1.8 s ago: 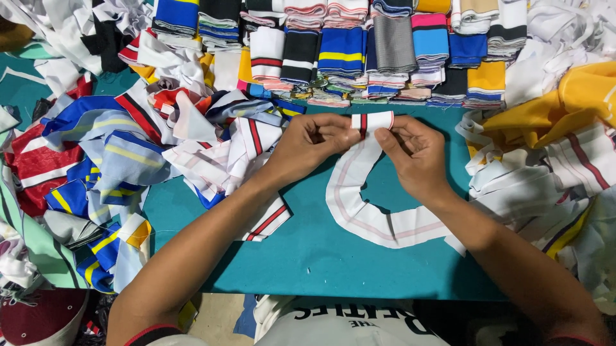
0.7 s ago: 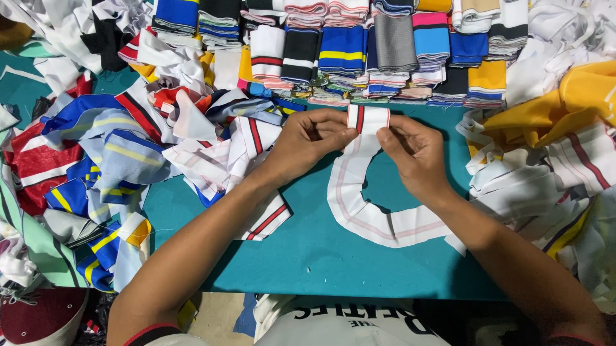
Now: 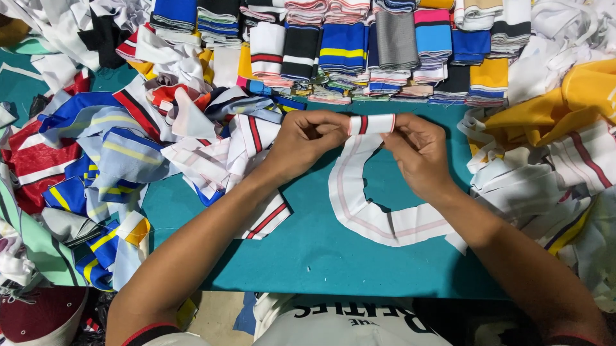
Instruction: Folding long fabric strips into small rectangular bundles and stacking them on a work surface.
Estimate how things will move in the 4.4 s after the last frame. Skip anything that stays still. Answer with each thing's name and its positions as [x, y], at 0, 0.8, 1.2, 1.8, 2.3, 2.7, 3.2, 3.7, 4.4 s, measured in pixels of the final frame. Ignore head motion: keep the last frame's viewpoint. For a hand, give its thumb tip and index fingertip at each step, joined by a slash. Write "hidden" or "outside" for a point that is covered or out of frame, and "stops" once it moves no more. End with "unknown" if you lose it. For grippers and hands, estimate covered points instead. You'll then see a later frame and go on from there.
white fabric strip with red stripe: [348, 181] [352, 177] [360, 174] [359, 174] [366, 177] [366, 172] [369, 167] [366, 165] [370, 173]
left hand: [347, 133]/[357, 123] [352, 131]/[355, 115] [360, 134]/[360, 117] [352, 129]/[358, 114] [356, 135]/[361, 104] [353, 135]/[356, 111] [362, 142]/[364, 123] [353, 127]/[359, 111] [345, 129]/[355, 124]
right hand: [383, 131]/[377, 126] [375, 134]/[376, 109] [379, 125]/[375, 118] [381, 123]/[375, 113] [382, 128]/[379, 121] [375, 133]/[378, 103] [377, 125]/[373, 119] [378, 123]/[373, 114] [388, 127]/[380, 122]

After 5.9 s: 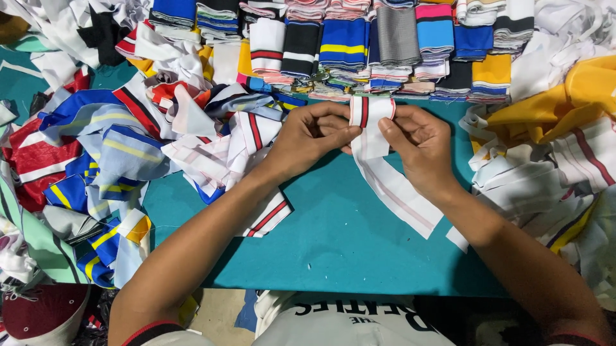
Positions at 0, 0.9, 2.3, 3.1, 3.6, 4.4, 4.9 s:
white fabric strip with red stripe: [372, 152] [374, 156] [365, 145] stops
left hand: [358, 131]/[362, 114] [354, 127]/[360, 100] [352, 123]/[353, 101] [349, 116]/[352, 102] [361, 132]/[361, 112] [354, 127]/[357, 114] [349, 125]/[357, 110]
right hand: [381, 122]/[377, 113] [385, 124]/[380, 113] [379, 126]/[384, 111] [356, 144]/[356, 129] [378, 122]/[373, 120] [376, 127]/[371, 117] [382, 124]/[377, 113]

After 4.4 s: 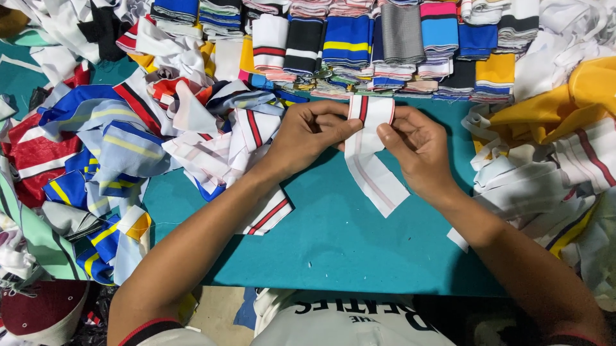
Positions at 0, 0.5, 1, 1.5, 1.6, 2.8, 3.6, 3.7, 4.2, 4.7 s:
white fabric strip with red stripe: [368, 139] [367, 139] [368, 142] [366, 135] [368, 133] [370, 136] [370, 125] [370, 123] [372, 122] [369, 129]
left hand: [357, 126]/[360, 113] [352, 123]/[360, 109] [351, 117]/[359, 100] [358, 128]/[359, 108] [362, 130]/[363, 111] [346, 121]/[359, 113] [362, 132]/[365, 109] [364, 136]/[366, 112] [352, 125]/[360, 111] [345, 117]/[360, 104]
right hand: [379, 125]/[374, 116] [385, 122]/[380, 111] [384, 126]/[379, 119] [372, 127]/[371, 120] [374, 123]/[372, 118] [396, 120]/[383, 112] [376, 123]/[374, 115] [377, 122]/[373, 115] [386, 122]/[386, 108] [389, 121]/[379, 112]

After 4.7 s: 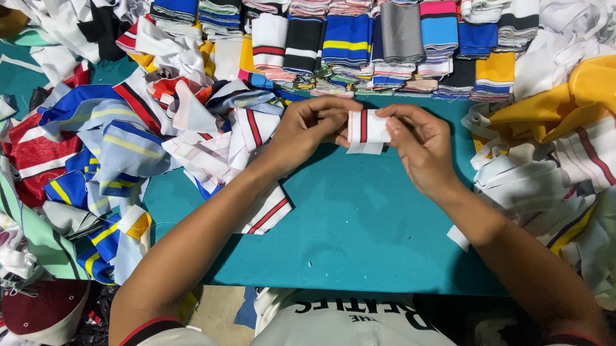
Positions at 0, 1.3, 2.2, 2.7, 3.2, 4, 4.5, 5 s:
white fabric strip with red stripe: [369, 128] [368, 133] [365, 128] [368, 132] [372, 111] [369, 27] [359, 32] [359, 32]
left hand: [345, 116]/[360, 103] [350, 119]/[360, 113] [352, 127]/[352, 111] [364, 133]/[367, 120] [381, 113]/[381, 104] [373, 26]/outside [344, 95]/[314, 98] [289, 125]/[295, 121]
right hand: [389, 120]/[379, 111] [380, 126]/[378, 123] [407, 110]/[391, 106] [377, 124]/[373, 128] [395, 121]/[382, 121] [395, 124]/[379, 124] [395, 120]/[375, 125] [383, 122]/[370, 129]

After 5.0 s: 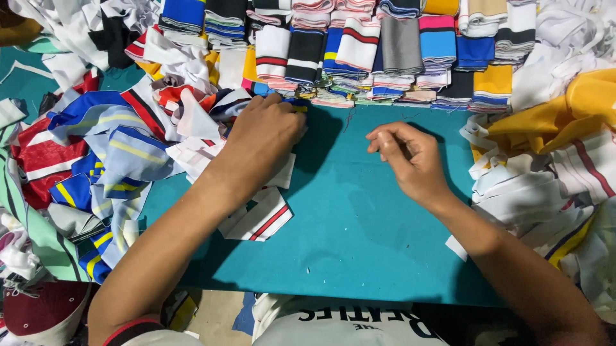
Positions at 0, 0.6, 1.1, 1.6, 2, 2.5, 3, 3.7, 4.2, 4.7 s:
blue fabric strip with yellow stripe: [298, 108] [364, 131] [362, 144] [368, 149] [368, 141] [378, 153] [389, 164] [365, 175] [365, 178] [365, 169]
left hand: [289, 133]/[295, 129] [361, 127]/[361, 111] [337, 140]/[340, 135] [330, 137]/[332, 130] [333, 134]/[329, 129] [368, 115]/[375, 106] [374, 126]/[383, 157] [388, 109]/[384, 114] [374, 142]/[383, 128] [365, 132]/[369, 131]
right hand: [382, 131]/[369, 137] [387, 128]/[384, 122] [355, 157]/[368, 129] [414, 110]/[421, 110] [400, 121]/[410, 143] [369, 154]/[374, 163] [371, 150]/[363, 156] [370, 182]/[367, 199] [376, 130]/[371, 128] [390, 124]/[399, 121]

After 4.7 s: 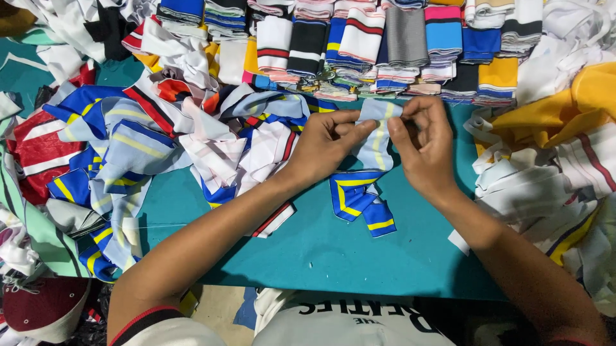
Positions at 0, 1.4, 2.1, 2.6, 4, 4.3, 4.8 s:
blue fabric strip with yellow stripe: [371, 163] [361, 162] [354, 177] [356, 173] [356, 176] stops
left hand: [368, 126]/[372, 126] [359, 111]/[365, 119] [354, 111]/[365, 101] [364, 127]/[374, 105] [362, 120]/[368, 93] [366, 121]/[370, 100] [360, 116]/[365, 114]
right hand: [394, 117]/[403, 115] [352, 223]/[350, 203] [381, 146]/[393, 126] [380, 120]/[380, 112] [383, 124]/[384, 113] stops

